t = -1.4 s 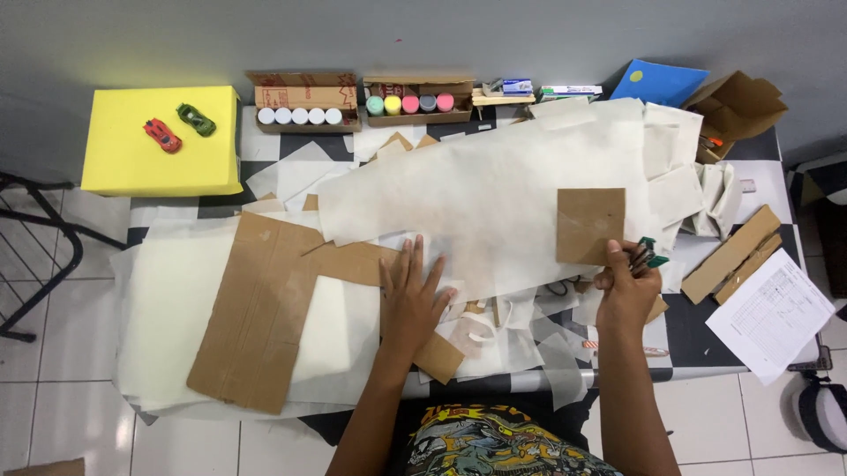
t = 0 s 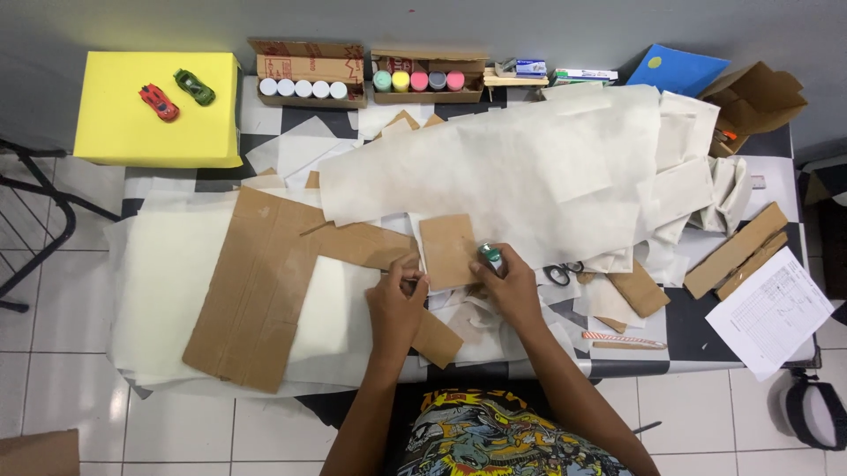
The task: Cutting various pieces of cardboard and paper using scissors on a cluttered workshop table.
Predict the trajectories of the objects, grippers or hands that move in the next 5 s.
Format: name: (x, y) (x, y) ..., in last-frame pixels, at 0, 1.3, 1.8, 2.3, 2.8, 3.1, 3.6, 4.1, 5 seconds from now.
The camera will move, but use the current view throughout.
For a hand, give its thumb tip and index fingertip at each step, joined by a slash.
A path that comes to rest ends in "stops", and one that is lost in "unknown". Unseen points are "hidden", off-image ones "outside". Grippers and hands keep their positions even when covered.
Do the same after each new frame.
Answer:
small brown cardboard square: (449, 251) (442, 254) (443, 257) (446, 258) (446, 258) (445, 258) (444, 262) (440, 265) (429, 262)
large translucent white sheet: (496, 182) (490, 179) (489, 177) (489, 178) (486, 176) (485, 177) (485, 179) (481, 179) (473, 186)
small green stapler: (491, 258) (484, 297) (511, 279) (515, 278) (513, 277) (513, 277) (511, 277) (508, 279) (526, 291)
left hand: (425, 279)/(415, 256) (436, 266)/(429, 250) (438, 268)/(430, 251) (439, 262)/(434, 249) (441, 266)/(439, 251) (441, 269)/(439, 252) (435, 264)/(433, 250) (432, 268)/(427, 252) (422, 258)/(415, 242)
right hand: (474, 269)/(482, 256) (462, 289)/(468, 309) (478, 275)/(489, 288) (480, 276)/(491, 284) (481, 276)/(491, 285) (478, 277)/(490, 285) (473, 274)/(488, 278) (472, 278)/(487, 281) (505, 291)/(524, 292)

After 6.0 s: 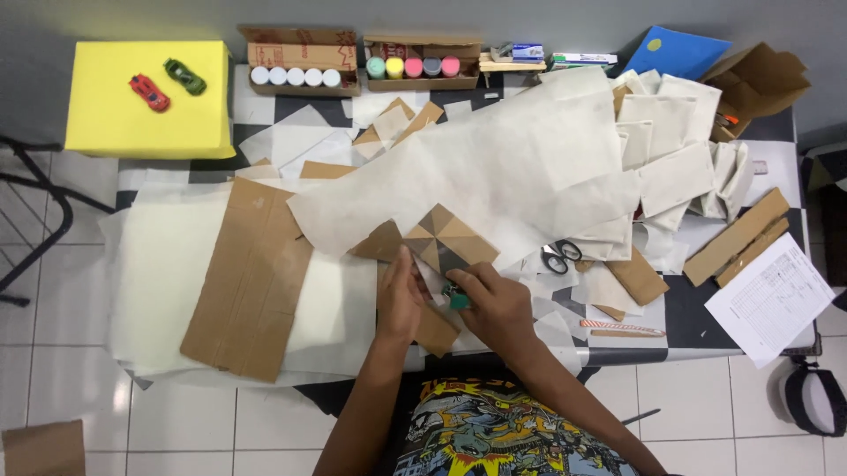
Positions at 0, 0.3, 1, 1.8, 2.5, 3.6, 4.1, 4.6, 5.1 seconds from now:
small brown cardboard square: (450, 243) (439, 251) (433, 254) (430, 256) (423, 251) (422, 244) (422, 205) (493, 159) (430, 238)
large translucent white sheet: (470, 175) (466, 179) (462, 174) (458, 177) (452, 177) (449, 173) (398, 201) (389, 129) (362, 215)
small green stapler: (457, 296) (483, 275) (485, 266) (482, 266) (436, 308) (414, 301) (502, 186) (592, 164) (490, 261)
left hand: (407, 239)/(432, 252) (418, 256)/(417, 239) (402, 253)/(407, 241) (424, 258)/(421, 241) (412, 255)/(407, 235) (403, 245)/(400, 232) (412, 246)/(418, 237) (358, 221)/(363, 217) (315, 232)/(279, 227)
right hand: (457, 286)/(450, 274) (463, 268)/(466, 251) (454, 277)/(467, 255) (451, 278)/(468, 252) (436, 290)/(428, 289) (422, 281)/(417, 279) (466, 198)/(471, 186) (546, 155)/(549, 162) (462, 250)/(470, 263)

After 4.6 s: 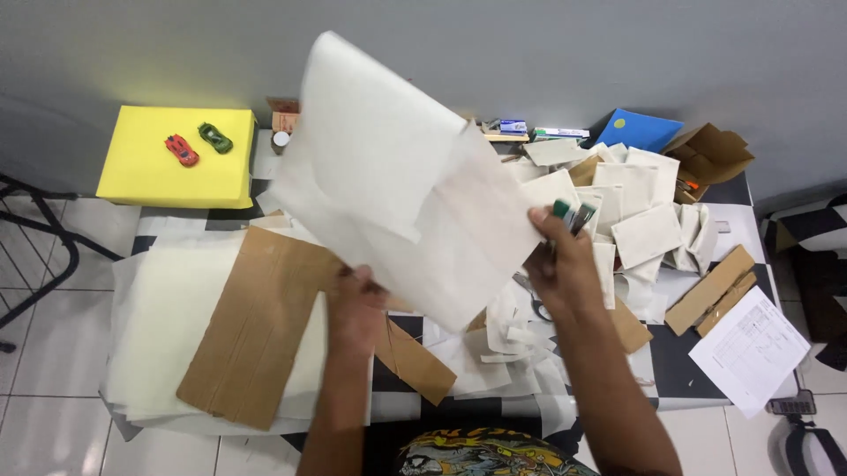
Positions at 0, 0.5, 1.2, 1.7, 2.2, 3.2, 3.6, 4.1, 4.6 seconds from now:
small brown cardboard square: (487, 212) (429, 283) (421, 289) (430, 302) (425, 300) (424, 300) (424, 292) stops
large translucent white sheet: (397, 185) (367, 261) (367, 262) (378, 257) (374, 259) (373, 259) stops
small green stapler: (570, 217) (485, 306) (478, 314) (481, 297) (474, 292) (474, 291) (471, 305) stops
left hand: (363, 266)/(368, 263) (326, 274)/(294, 268) (411, 304)/(398, 296) (420, 311)/(404, 298) (409, 315)/(394, 300) (412, 321)/(394, 302) (406, 316)/(385, 299) (420, 320)/(410, 310) (419, 323)/(405, 310)
right hand: (532, 209)/(535, 215) (459, 295)/(466, 308) (453, 309)/(466, 324) (452, 296)/(459, 297) (449, 293)/(453, 295) (450, 291)/(453, 290) (445, 312)/(475, 318) (446, 308)/(471, 316) (446, 304)/(463, 310)

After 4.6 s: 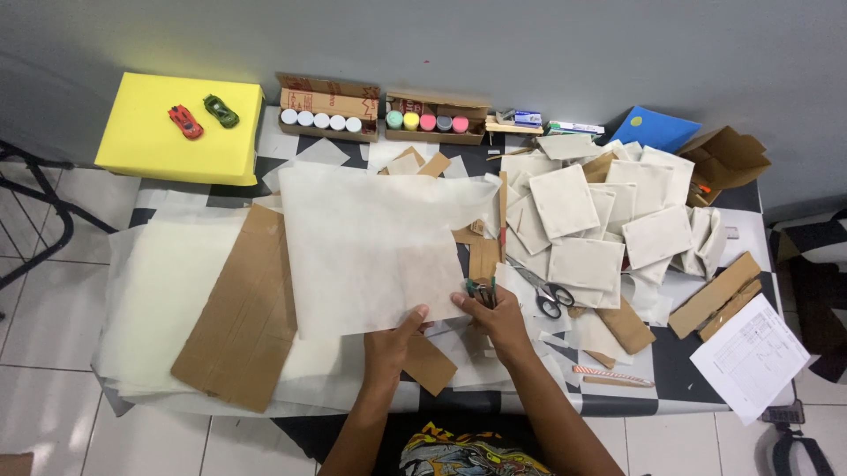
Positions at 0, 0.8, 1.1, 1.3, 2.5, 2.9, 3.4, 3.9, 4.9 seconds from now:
small brown cardboard square: (430, 279) (426, 268) (426, 271) (421, 271) (420, 265) (423, 269) (423, 271) (425, 274) (429, 277)
small green stapler: (482, 292) (449, 311) (449, 312) (444, 313) (444, 305) (439, 304) (449, 300) (453, 301) (460, 300)
left hand: (424, 313)/(410, 299) (414, 297)/(393, 277) (417, 299)/(397, 284) (414, 297)/(389, 276) (418, 296)/(397, 284) (419, 296)/(396, 284) (418, 296)/(413, 292) (423, 304)/(420, 302) (423, 304)/(408, 291)
right hand: (453, 295)/(469, 303) (454, 309)/(439, 317) (454, 309)/(441, 315) (447, 314)/(435, 314) (449, 308)/(436, 315) (438, 312)/(445, 312) (451, 306)/(449, 296) (455, 306)/(452, 298) (461, 303)/(459, 300)

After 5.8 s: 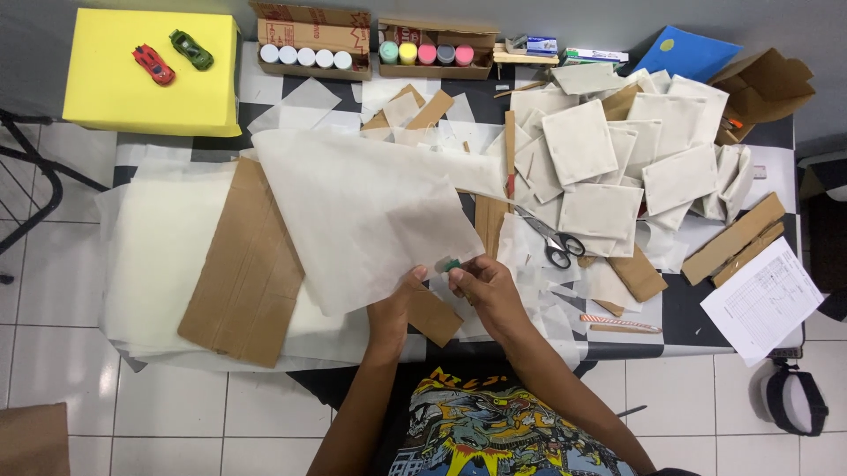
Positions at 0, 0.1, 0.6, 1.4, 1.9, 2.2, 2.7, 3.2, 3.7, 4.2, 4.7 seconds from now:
small brown cardboard square: (435, 234) (436, 235) (440, 232) (442, 231) (440, 233) (424, 231) (433, 263) (410, 249) (412, 252) (439, 233) (399, 214)
large translucent white sheet: (368, 212) (368, 212) (372, 212) (373, 213) (370, 216) (366, 220) (383, 223) (384, 205) (400, 191) (455, 190) (431, 180)
small green stapler: (449, 266) (449, 265) (453, 265) (436, 277) (431, 278) (460, 268) (497, 243) (498, 249) (509, 262) (523, 242) (498, 239)
left hand: (426, 267)/(400, 245) (424, 269)/(399, 244) (418, 271)/(400, 246) (423, 273)/(431, 272) (426, 272)/(430, 269) (410, 270)/(389, 249) (405, 293)/(382, 263) (398, 253)/(387, 239) (395, 251)/(391, 235) (413, 228)/(414, 211) (426, 238)/(408, 214)
right hand: (450, 270)/(457, 276) (452, 269)/(456, 274) (454, 268)/(458, 270) (435, 282)/(440, 279) (433, 279)/(438, 284) (446, 276)/(451, 270) (459, 247)/(467, 241) (465, 242)/(470, 253) (460, 257)/(476, 234) (479, 241)/(486, 240) (454, 235)/(465, 232)

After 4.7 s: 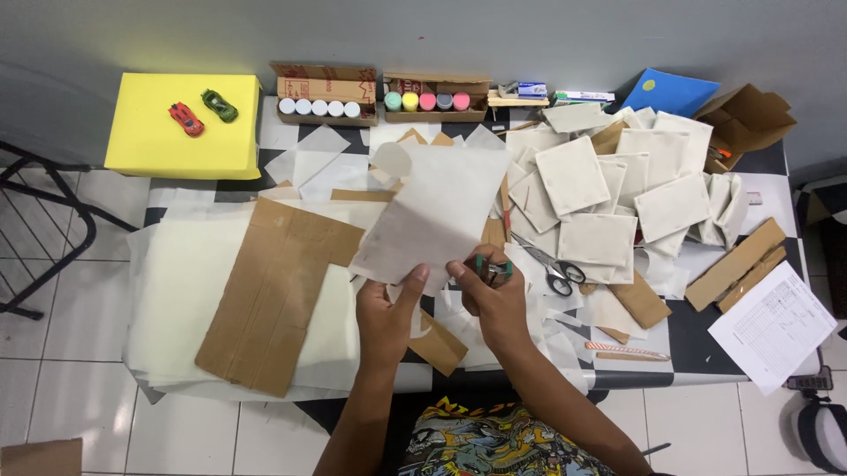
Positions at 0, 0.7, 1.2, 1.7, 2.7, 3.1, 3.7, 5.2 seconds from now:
small brown cardboard square: (401, 247) (376, 245) (383, 244) (374, 263) (400, 233) (410, 238) (404, 240) (411, 273)
large translucent white sheet: (430, 216) (414, 204) (416, 195) (420, 210) (491, 247) (490, 249) (477, 249) (471, 227)
small green stapler: (494, 268) (444, 317) (459, 301) (515, 291) (645, 268) (624, 265) (622, 272) (489, 268)
left hand: (425, 268)/(409, 247) (396, 270)/(376, 241) (410, 266)/(381, 238) (378, 285)/(374, 260) (410, 274)/(388, 235) (424, 278)/(400, 238) (428, 273)/(398, 242) (400, 272)/(400, 260)
right hand: (453, 266)/(463, 262) (410, 331)/(405, 298) (429, 304)/(428, 291) (513, 254)/(476, 274) (584, 256)/(602, 248) (579, 255)/(594, 246) (593, 253)/(628, 243) (456, 273)/(470, 263)

